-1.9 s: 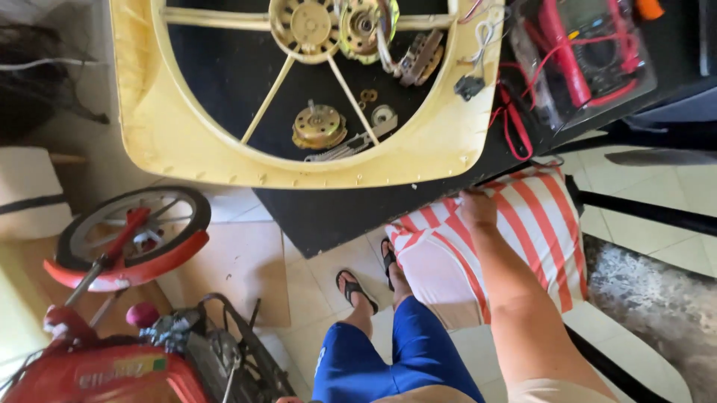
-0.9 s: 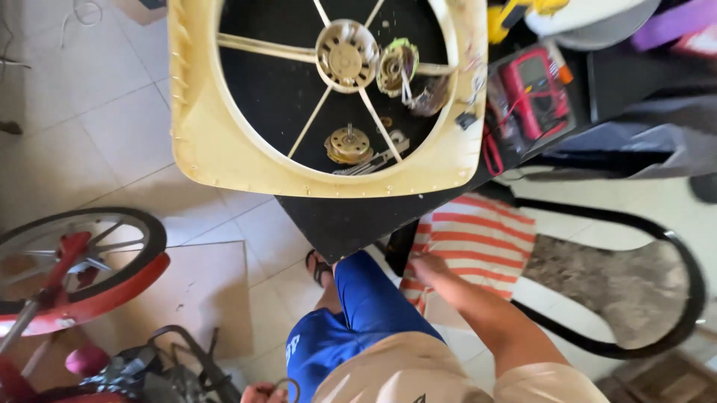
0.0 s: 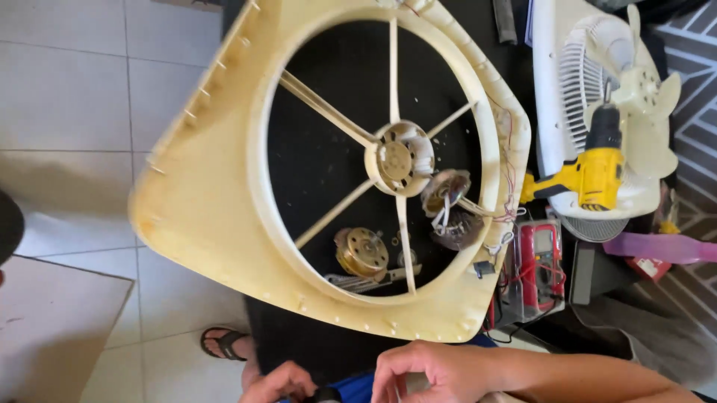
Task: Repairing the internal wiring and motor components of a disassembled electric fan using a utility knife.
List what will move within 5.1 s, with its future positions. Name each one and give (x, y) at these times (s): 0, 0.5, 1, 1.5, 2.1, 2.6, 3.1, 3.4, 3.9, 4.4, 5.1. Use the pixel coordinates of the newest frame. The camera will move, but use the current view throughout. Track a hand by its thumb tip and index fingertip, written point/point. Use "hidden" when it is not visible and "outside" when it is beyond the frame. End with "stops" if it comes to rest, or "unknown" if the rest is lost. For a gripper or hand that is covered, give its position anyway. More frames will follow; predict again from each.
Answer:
roll of black electrical tape: (325, 395) outside (538, 394) outside outside (452, 398) (446, 398) (444, 401) (441, 395) (439, 393) (437, 399)
silver and black utility knife: (364, 281) (364, 281) (364, 281) (364, 281) (364, 281) (364, 281) (359, 320) (362, 331) (356, 329) (351, 327) (349, 402)
left hand: (311, 394)/(309, 395) (476, 402)/(456, 397) (532, 389)/(520, 395) outside outside (374, 320)/(367, 301) (349, 342)/(349, 344) (345, 357)/(349, 359) (341, 358)/(344, 354) (350, 349)/(345, 335) outside
right hand: outside/(379, 402) outside outside/(530, 394) outside outside (446, 402)/outside outside outside outside/(428, 401) outside/(429, 401) outside

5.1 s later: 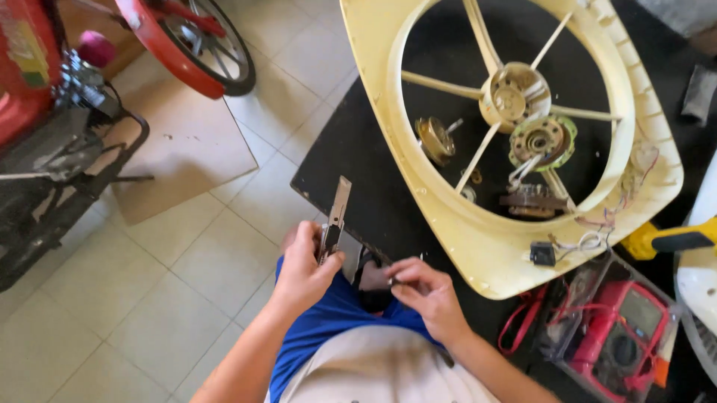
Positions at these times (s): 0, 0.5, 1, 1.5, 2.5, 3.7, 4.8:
roll of black electrical tape: (406, 284) (390, 276) (390, 278) (392, 290) (396, 282) (394, 288) (399, 239)
silver and black utility knife: (333, 227) (356, 250) (342, 250) (358, 232) (356, 294) (367, 291) (359, 172)
left hand: (339, 255)/(323, 246) (382, 269)/(379, 262) (373, 265)/(372, 263) (377, 251)/(371, 259) (350, 315)/(348, 298) (376, 300)/(354, 307) (364, 192)/(352, 176)
right hand: (393, 289)/(398, 287) (382, 291)/(389, 274) (374, 297)/(384, 266) (378, 302)/(379, 278) (383, 309)/(386, 258) (378, 303)/(377, 263) (375, 255)/(395, 206)

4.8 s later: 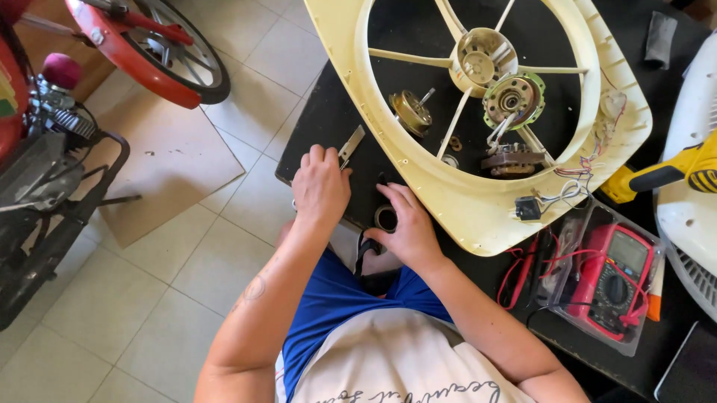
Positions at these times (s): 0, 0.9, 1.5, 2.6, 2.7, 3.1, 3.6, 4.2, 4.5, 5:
roll of black electrical tape: (387, 218) (381, 216) (372, 218) (361, 233) (358, 237) (365, 237) (371, 239) (384, 238) (395, 251) (407, 249)
silver and black utility knife: (339, 159) (331, 174) stops
left hand: (347, 178)/(333, 164) (361, 219)/(365, 211) (350, 217)/(354, 218) (337, 232)/(342, 229) (336, 235)/(341, 231) (337, 236)/(343, 235) (343, 237)/(348, 237) (352, 235)/(358, 236) (364, 239)/(372, 245) (372, 246)/(380, 252)
right hand: (365, 238)/(378, 186) (365, 236)/(380, 187) (377, 217)/(390, 182) (370, 207)/(365, 204) (363, 209)/(364, 209) (383, 209)/(377, 198) (392, 216)/(383, 202) (380, 253)/(385, 209) (378, 258)/(382, 228) (387, 253)/(393, 227)

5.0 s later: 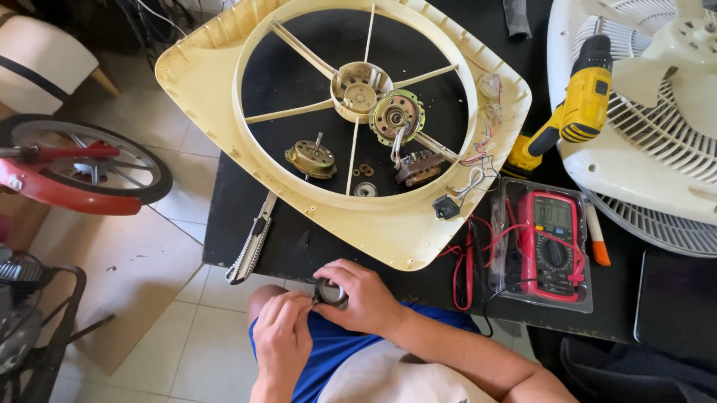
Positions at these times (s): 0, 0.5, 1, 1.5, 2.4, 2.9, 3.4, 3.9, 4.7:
roll of black electrical tape: (330, 292) (338, 281) (335, 273) (333, 267) stops
left hand: (299, 301)/(309, 303) (296, 312)/(308, 316) (298, 292)/(299, 288) (296, 306)/(294, 286) (310, 310)/(309, 303) (394, 227)/(393, 223) (374, 211)/(373, 204) (385, 183)/(385, 172) (411, 162)/(394, 158)
right hand: (316, 302)/(315, 274) (322, 295)/(328, 264) (317, 290)/(328, 251) (321, 284)/(323, 250) (372, 308)/(373, 284) (467, 179)/(459, 176) (424, 159)/(416, 152) (423, 177)/(415, 157) (420, 164)/(418, 143)

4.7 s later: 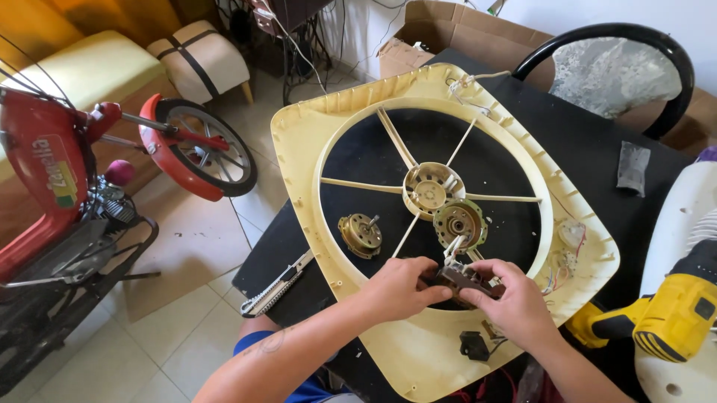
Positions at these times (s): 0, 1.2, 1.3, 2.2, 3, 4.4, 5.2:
brown motor stator with white wires: (464, 282) (443, 286) (442, 290) stops
left hand: (451, 292)/(438, 276) (425, 295)/(423, 272) (425, 293)/(425, 273) (431, 265)/(435, 260) (431, 260)/(435, 261) (435, 263)/(438, 263) (438, 263)/(440, 260)
right hand: (463, 293)/(470, 269) (440, 296)/(448, 276) (446, 282)/(449, 272) (444, 253)/(444, 255) (444, 252)/(444, 247) (449, 267)/(448, 267) (443, 268)/(444, 266)

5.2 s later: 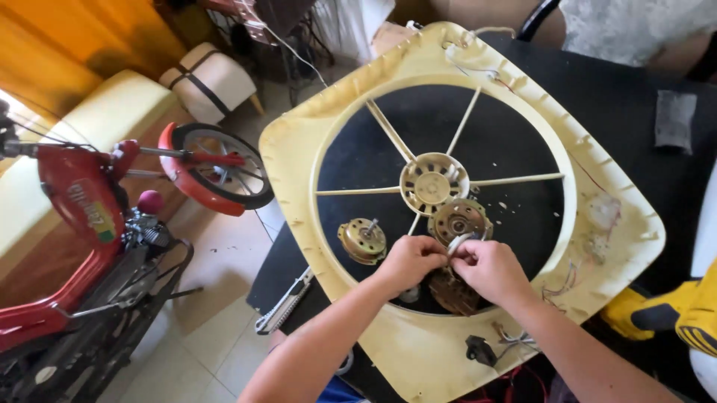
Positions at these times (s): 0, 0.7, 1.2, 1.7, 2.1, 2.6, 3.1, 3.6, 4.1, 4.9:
silver and black utility knife: (283, 302) (283, 302) (283, 302) (283, 302) (283, 302) (287, 304) (301, 288) (297, 310) (405, 291) (406, 283)
left hand: (446, 260)/(448, 256) (445, 261)/(447, 253) (442, 264)/(446, 256) (444, 263)/(446, 257) (430, 259)/(435, 249) (284, 309)/(280, 298) (298, 308)/(286, 291) (296, 328)/(287, 307) (388, 305)/(390, 285) (390, 299)/(392, 280)
right hand: (450, 264)/(452, 262) (455, 262)/(455, 258) (454, 262)/(449, 261) (455, 262)/(452, 265) (452, 261)/(451, 264) (461, 261)/(458, 265) (452, 253)/(453, 267) (461, 254)/(455, 270) (454, 268)/(449, 266) (454, 276)/(449, 263)

